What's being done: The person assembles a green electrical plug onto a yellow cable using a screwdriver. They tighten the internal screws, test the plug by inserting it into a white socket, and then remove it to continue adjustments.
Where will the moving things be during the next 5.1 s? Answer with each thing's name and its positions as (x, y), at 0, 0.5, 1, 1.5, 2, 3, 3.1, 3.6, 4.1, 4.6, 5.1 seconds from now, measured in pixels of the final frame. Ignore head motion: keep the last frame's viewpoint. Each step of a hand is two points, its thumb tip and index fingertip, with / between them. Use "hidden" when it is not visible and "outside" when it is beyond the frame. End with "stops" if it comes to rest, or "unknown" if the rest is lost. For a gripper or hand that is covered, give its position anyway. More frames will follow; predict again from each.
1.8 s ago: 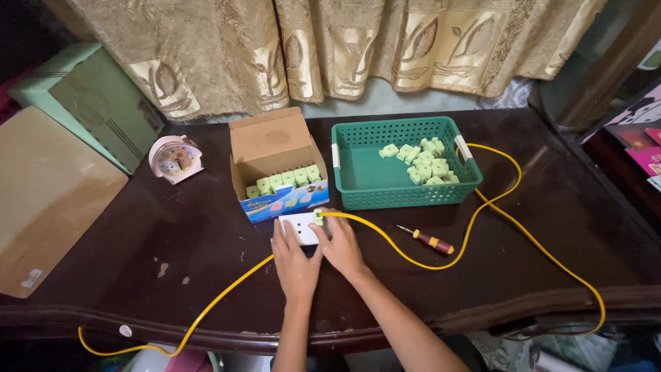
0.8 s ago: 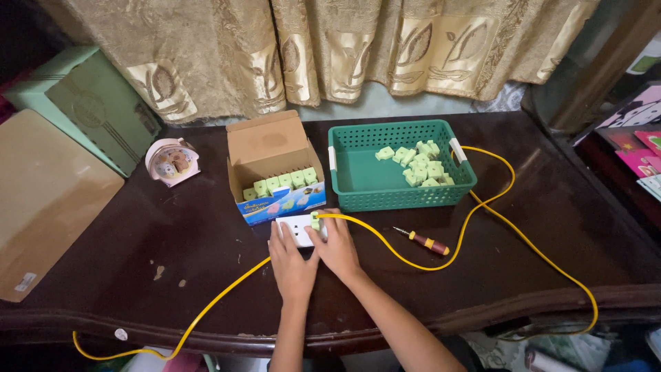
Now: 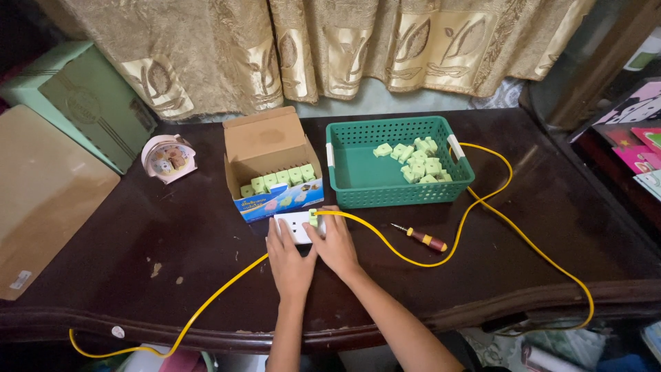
left hand: (318, 242)/(280, 220) (316, 243)/(279, 220) (317, 242)/(280, 219) (317, 241)/(280, 219) (306, 239)/(280, 216) (298, 177)/(295, 183) (302, 181)/(295, 186) (252, 168)/(253, 169) (255, 180)/(252, 181) (256, 185)/(252, 188) (263, 191)/(255, 188)

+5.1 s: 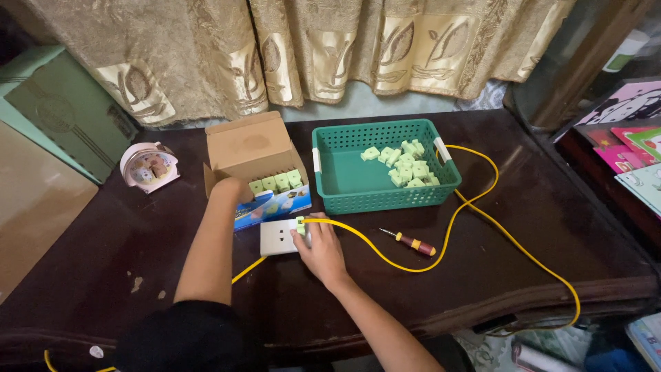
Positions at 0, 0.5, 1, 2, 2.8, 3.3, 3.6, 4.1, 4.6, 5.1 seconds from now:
left hand: (249, 197)/(241, 194) (251, 197)/(242, 196) (255, 196)/(243, 195) (302, 251)/(272, 232) (310, 248)/(272, 228) stops

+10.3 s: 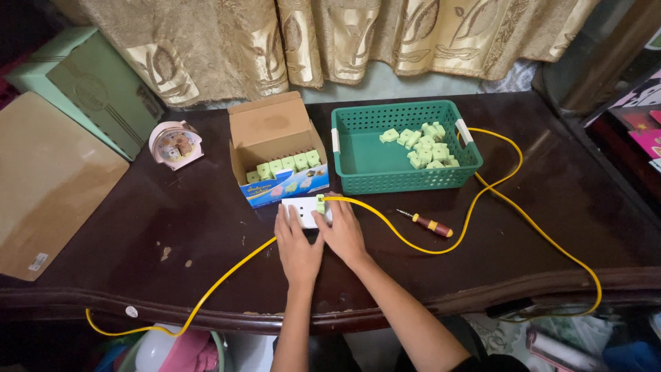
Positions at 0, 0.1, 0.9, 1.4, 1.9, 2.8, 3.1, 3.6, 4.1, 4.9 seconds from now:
green electrical plug: (320, 204) (320, 204) (321, 204) (322, 204) (338, 202) (384, 232) stops
red and yellow screwdriver: (428, 223) (428, 223) (428, 223) (428, 223) (428, 223) (422, 214) (406, 211) (394, 214) (390, 217) (389, 216)
left hand: (323, 228)/(290, 206) (322, 229)/(290, 206) (323, 230)/(290, 207) (324, 231)/(290, 208) (334, 228)/(305, 203) (383, 241)/(379, 227) stops
right hand: (312, 213)/(325, 197) (313, 214)/(324, 197) (315, 214)/(323, 195) (314, 213)/(324, 197) (330, 210)/(341, 201) (424, 221)/(430, 214) (407, 202)/(409, 192) (396, 209)/(395, 190) (387, 210)/(388, 188) (383, 208)/(392, 190)

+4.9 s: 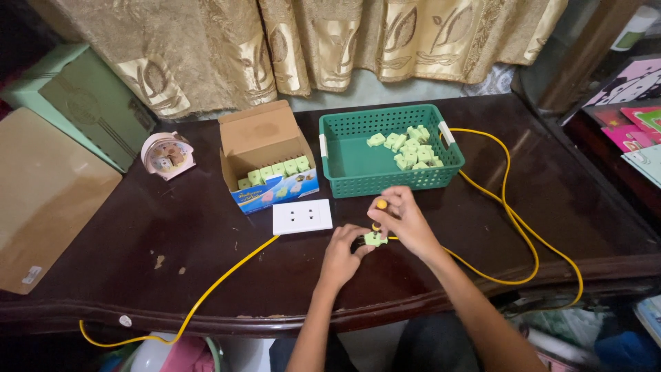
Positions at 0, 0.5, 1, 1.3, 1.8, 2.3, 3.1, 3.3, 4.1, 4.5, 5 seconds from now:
left hand: (373, 246)/(370, 233) (373, 248)/(371, 235) (374, 249)/(369, 234) (374, 250)/(369, 234) (374, 249)/(369, 233) (373, 248)/(368, 232) (372, 245)/(360, 217) stops
right hand: (372, 212)/(381, 194) (376, 208)/(364, 202) (384, 202)/(369, 191) (367, 210)/(377, 203) (369, 209)/(376, 203) (372, 206)/(376, 202) (378, 200)/(375, 190) (374, 207)/(371, 196) (382, 200)/(368, 191) (380, 200)/(371, 192) (381, 198)/(377, 191)

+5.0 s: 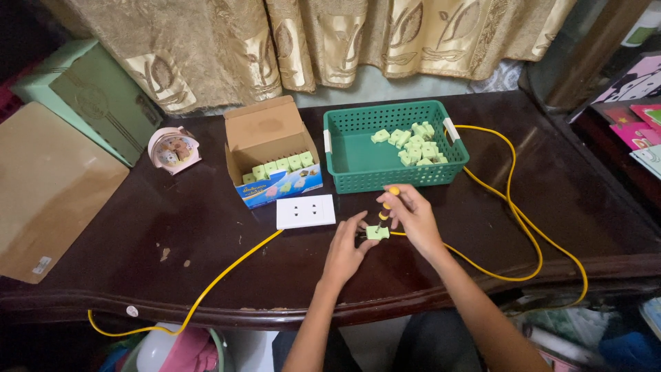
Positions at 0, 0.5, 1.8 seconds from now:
green electrical plug: (377, 232) (379, 250) (374, 251)
red and yellow screwdriver: (386, 209) (390, 215) (431, 215)
left hand: (376, 243)/(365, 214) (379, 263)/(367, 226) (376, 264)/(370, 247)
right hand: (386, 195)/(383, 188) (395, 197)/(392, 195) (436, 225)/(438, 213)

